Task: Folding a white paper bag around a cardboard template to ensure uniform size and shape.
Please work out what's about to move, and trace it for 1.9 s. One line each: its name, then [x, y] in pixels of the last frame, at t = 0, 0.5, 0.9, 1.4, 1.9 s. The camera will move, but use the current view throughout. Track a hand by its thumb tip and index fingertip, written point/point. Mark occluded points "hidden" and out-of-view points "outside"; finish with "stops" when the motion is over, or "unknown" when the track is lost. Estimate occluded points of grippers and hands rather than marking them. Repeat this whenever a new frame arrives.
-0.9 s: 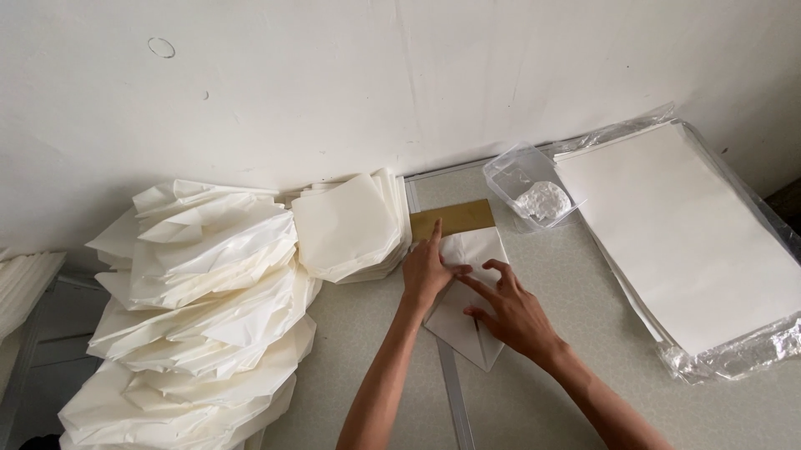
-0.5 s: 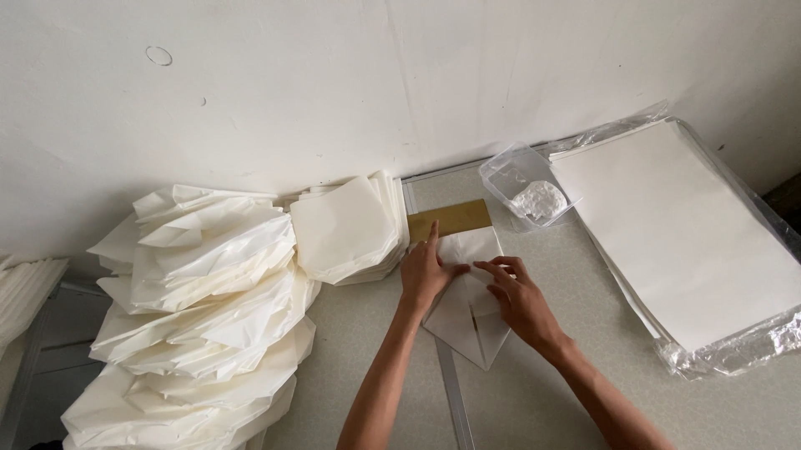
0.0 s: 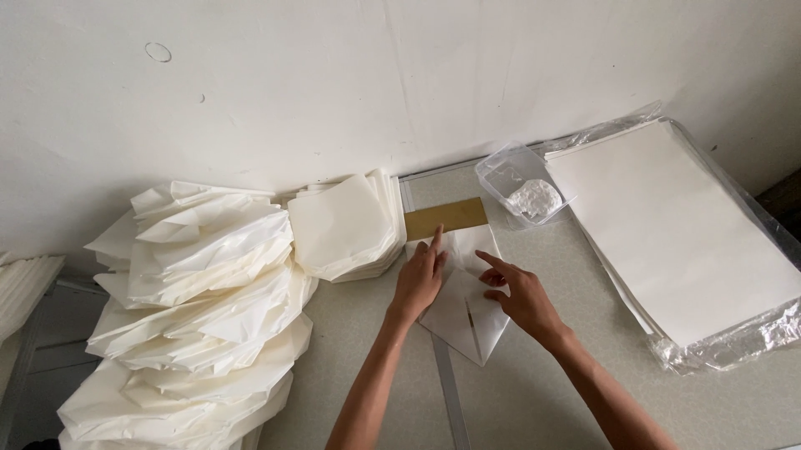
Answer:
left hand: [444, 257]/[440, 229] [449, 296]/[451, 283] [446, 300]/[448, 293] [434, 302]/[444, 301] [442, 304]/[445, 307]
right hand: [488, 297]/[478, 255] [491, 293]/[477, 251] [492, 294]/[480, 255] [491, 293]/[476, 268] [497, 297]/[475, 283]

